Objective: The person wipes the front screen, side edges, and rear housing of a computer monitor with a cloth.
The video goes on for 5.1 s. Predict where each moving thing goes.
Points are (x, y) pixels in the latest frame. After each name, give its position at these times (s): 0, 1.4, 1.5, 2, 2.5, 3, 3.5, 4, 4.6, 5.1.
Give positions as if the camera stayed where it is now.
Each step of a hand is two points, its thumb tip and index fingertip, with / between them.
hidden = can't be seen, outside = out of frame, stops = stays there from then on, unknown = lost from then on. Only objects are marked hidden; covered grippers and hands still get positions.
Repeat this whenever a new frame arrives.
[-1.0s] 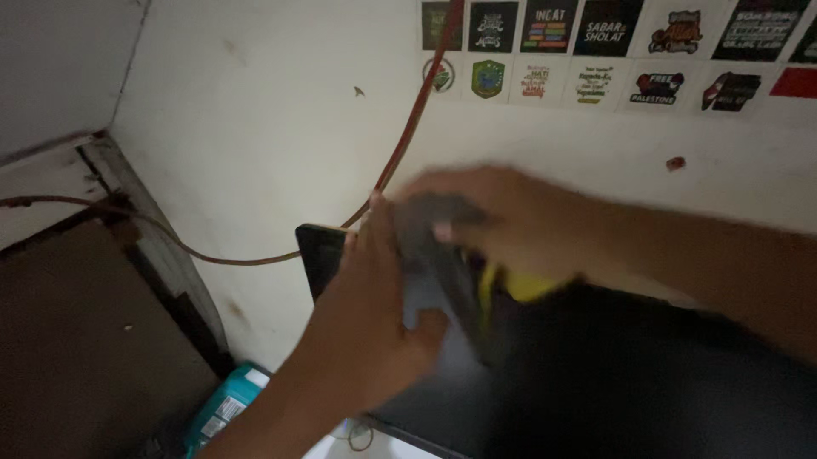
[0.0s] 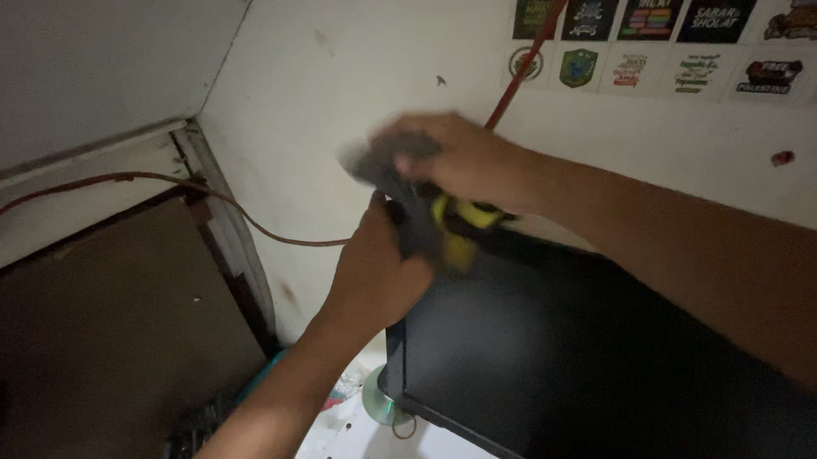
gray and yellow cloth: (424, 201) (790, 247) (763, 299) outside outside outside outside outside outside outside
left hand: (418, 254)/(376, 192) (682, 295)/(594, 181) (714, 322)/(649, 194) (816, 413)/outside outside outside outside outside outside outside
right hand: (396, 163)/(372, 144) (734, 211)/(696, 206) (696, 278)/(697, 281) outside outside outside outside outside outside outside

